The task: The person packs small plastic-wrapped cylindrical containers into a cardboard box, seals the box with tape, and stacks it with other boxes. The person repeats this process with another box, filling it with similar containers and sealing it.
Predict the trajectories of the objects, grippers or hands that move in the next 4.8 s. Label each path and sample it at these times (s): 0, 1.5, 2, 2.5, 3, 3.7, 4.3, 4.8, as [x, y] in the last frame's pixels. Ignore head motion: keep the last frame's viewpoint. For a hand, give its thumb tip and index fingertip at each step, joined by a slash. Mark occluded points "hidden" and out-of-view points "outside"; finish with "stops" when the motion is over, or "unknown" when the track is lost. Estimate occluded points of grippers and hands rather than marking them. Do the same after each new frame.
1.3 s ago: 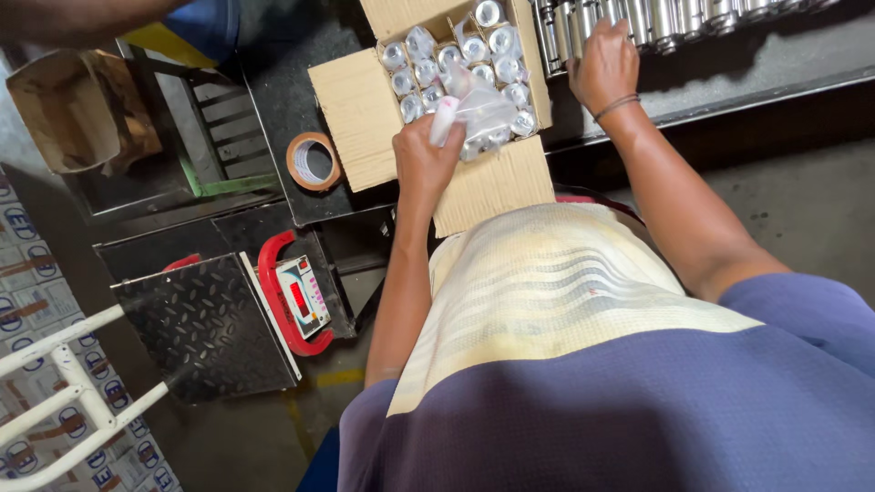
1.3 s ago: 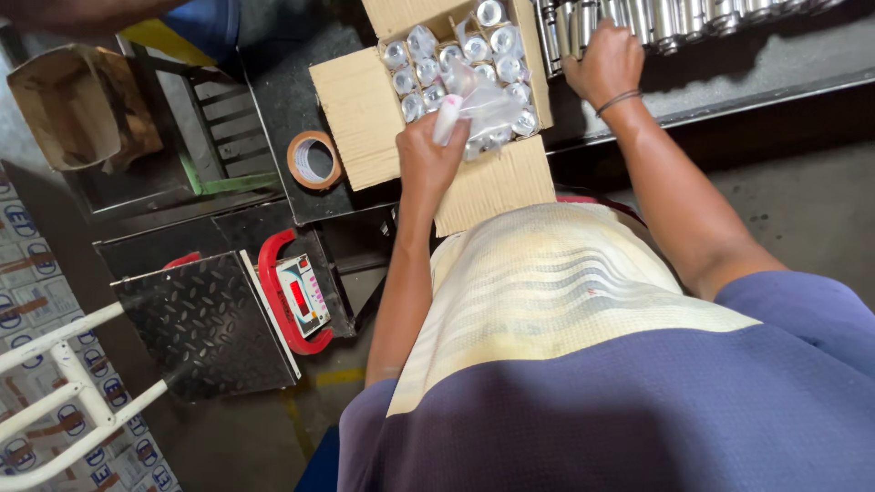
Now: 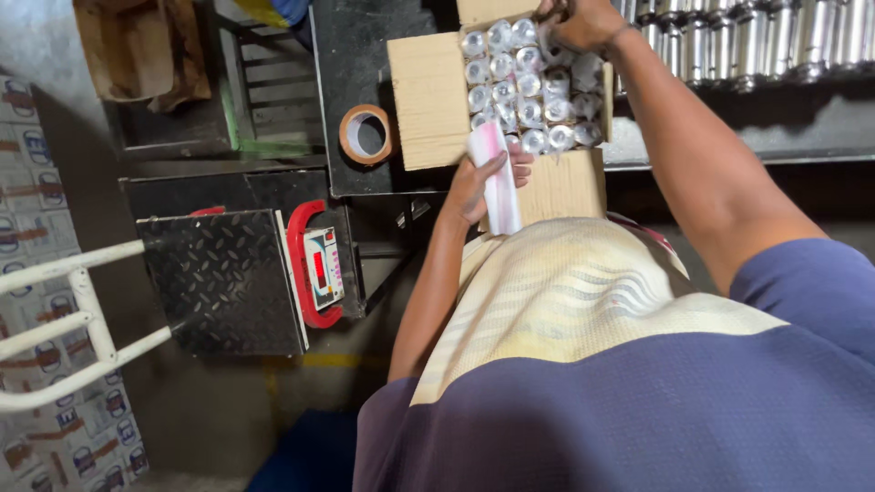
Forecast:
white cardboard box with blue lettering: [530, 89] [530, 89] [530, 89] [530, 89] [589, 127] [546, 160] [543, 169] [569, 161]
bundle of plastic bags: [495, 178] [565, 135] [559, 158] [518, 206] [527, 230] [461, 152] [515, 179] [531, 201]
shiny metal cylinder: hidden [693, 80] [606, 171] [611, 62] hidden hidden hidden hidden
clear plastic bag: hidden [608, 136] [600, 161] [611, 67] hidden hidden hidden hidden
left hand: [505, 147]/[513, 143] [584, 140]/[566, 149] [578, 131]/[578, 129] [531, 171]/[532, 181] [539, 223]/[531, 206] [509, 172]/[435, 137] [532, 166]/[535, 127] [568, 186]/[561, 164]
right hand: [518, 28]/[527, 11] [679, 95]/[692, 111] [610, 151]/[600, 135] [578, 64]/[596, 47] [622, 185]/[623, 158] unknown

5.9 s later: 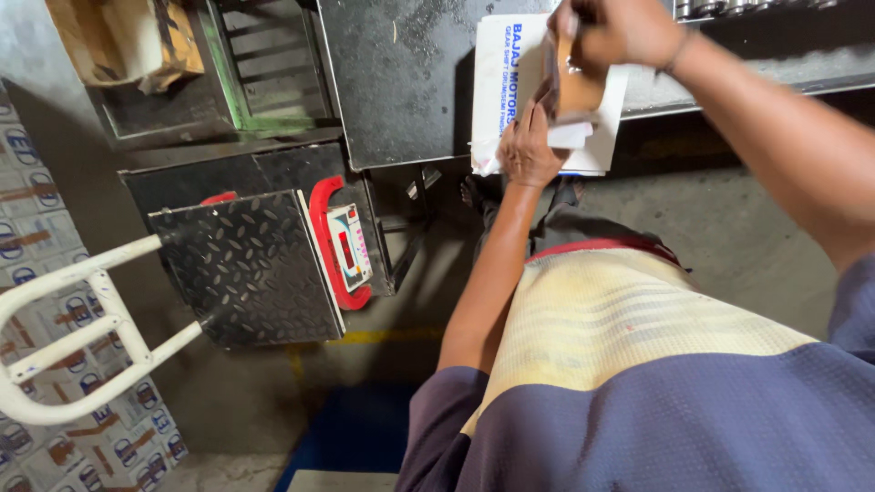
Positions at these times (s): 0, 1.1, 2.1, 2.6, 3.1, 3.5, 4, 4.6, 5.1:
white cardboard box with blue lettering: [547, 93] [539, 90] [585, 97] [594, 95] [324, 228] [281, 238] [268, 209] [591, 365] [816, 451]
brown tape roll: [574, 68] [504, 48] [393, 136] [363, 141] stops
bundle of plastic bags: [547, 141] hidden [484, 228] [520, 188] [349, 314] [370, 330] [501, 350] [655, 373] [772, 484]
left hand: [574, 131]/[551, 97] [538, 159]/[503, 171] [481, 175]/[489, 180] [528, 190]/[544, 197] [352, 299]/[352, 289] [347, 309]/[333, 307] [294, 288]/[292, 287] [635, 380]/[628, 361] [838, 388]/[817, 390]
right hand: [557, 50]/[554, 42] [471, 59]/[487, 41] [419, 168]/[414, 154] outside [228, 144]/[253, 149] [239, 168]/[260, 164] [191, 192]/[205, 192] [539, 419]/[550, 409] outside

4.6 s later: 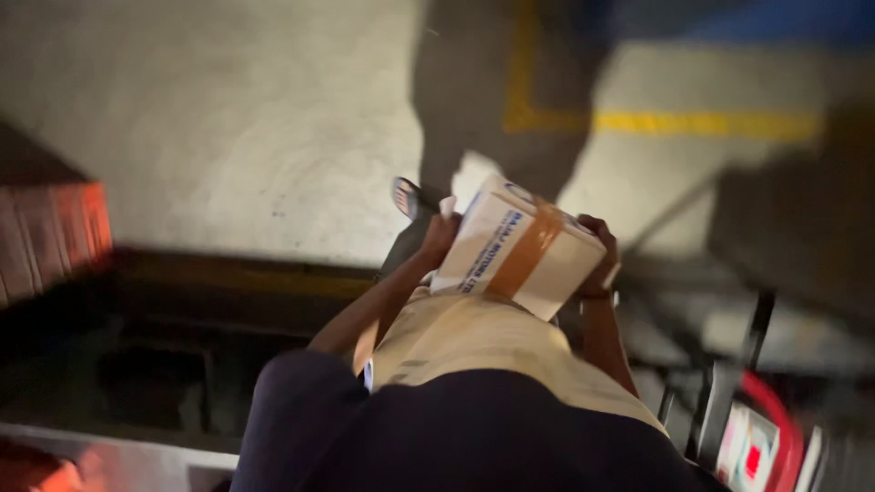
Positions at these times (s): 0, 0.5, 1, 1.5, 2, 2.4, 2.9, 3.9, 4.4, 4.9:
white cardboard box with blue lettering: [520, 249] [296, 125] outside outside hidden hidden hidden hidden hidden hidden
white cardboard box with plain top: outside outside outside outside outside outside outside [529, 485] outside [555, 468]
bundle of plastic bags: [447, 208] [317, 31] outside outside [638, 170] [588, 90] [606, 306] [618, 454] [617, 479] outside
left hand: [471, 207]/[472, 222] [280, 180]/[292, 166] outside outside [607, 185]/[609, 180] [566, 95]/[574, 80] [592, 317]/[591, 311] [610, 447]/[610, 461] outside/[595, 468] outside
right hand: [604, 224]/[581, 216] [213, 26]/[207, 31] outside outside [318, 36]/[322, 40] [327, 160]/[332, 155] [489, 435]/[497, 478] outside outside/[497, 457] unknown

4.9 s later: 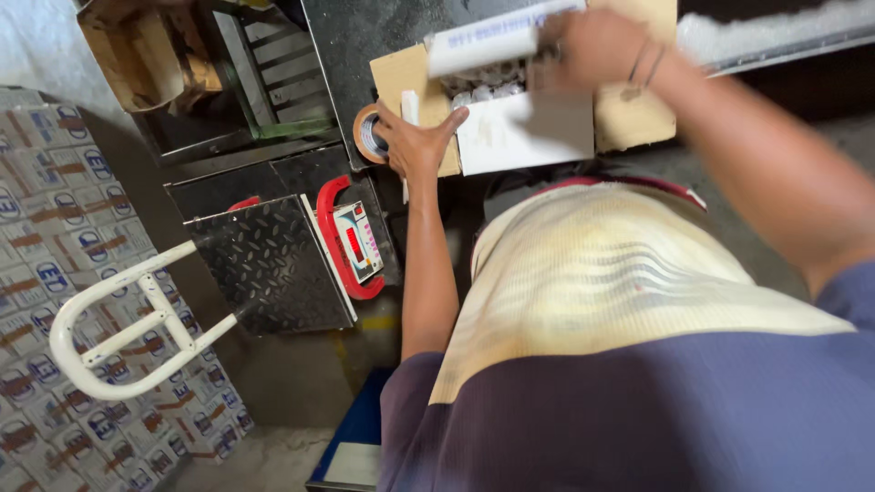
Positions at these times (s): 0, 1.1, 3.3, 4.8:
white cardboard box with plain top: [520, 96] [547, 96] [532, 111] [566, 54]
brown tape roll: [375, 133] [375, 133] hidden [411, 129]
bundle of plastic bags: [409, 123] [494, 155] [514, 217] [486, 194]
left hand: [464, 113]/[369, 99] [551, 114]/[533, 79] [547, 151]/[524, 156] [490, 179]/[486, 166]

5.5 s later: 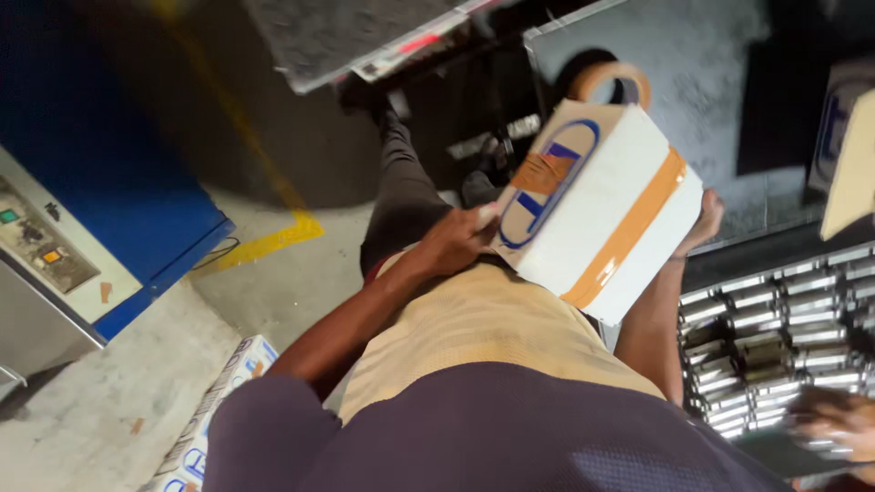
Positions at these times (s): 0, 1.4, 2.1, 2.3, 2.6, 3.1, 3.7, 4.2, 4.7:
white cardboard box with plain top: [602, 208] outside [374, 430] [388, 471] outside outside outside hidden hidden
bundle of plastic bags: [485, 216] hidden [426, 410] [449, 430] [441, 467] [401, 469] [356, 472] [228, 370] [263, 292]
left hand: [499, 222]/[506, 212] [321, 14]/outside [408, 418]/[410, 391] [435, 440]/[430, 416] [428, 473]/[428, 458] outside [353, 481]/[352, 472] [257, 372]/[257, 367] [297, 286]/[297, 282]
right hand: [715, 186]/[681, 164] outside [315, 418]/[322, 415] [342, 480]/[352, 471] outside outside outside outside outside

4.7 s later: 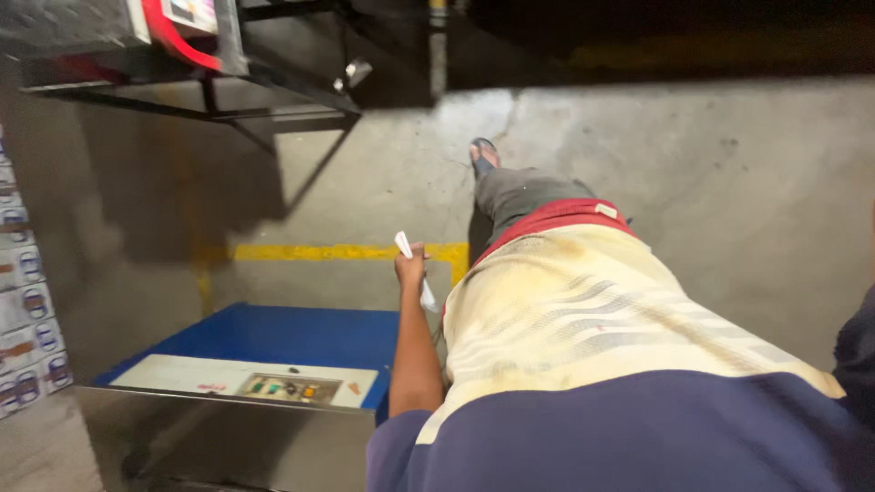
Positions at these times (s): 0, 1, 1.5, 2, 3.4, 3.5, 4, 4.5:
bundle of plastic bags: [412, 267] [275, 41] [317, 29] [309, 45] outside outside outside outside
left hand: [422, 234]/[423, 235] [288, 20]/[291, 9] [336, 10]/[337, 20] [324, 15]/[331, 29] outside outside outside outside
right hand: [770, 111]/[797, 72] outside outside outside outside outside outside outside

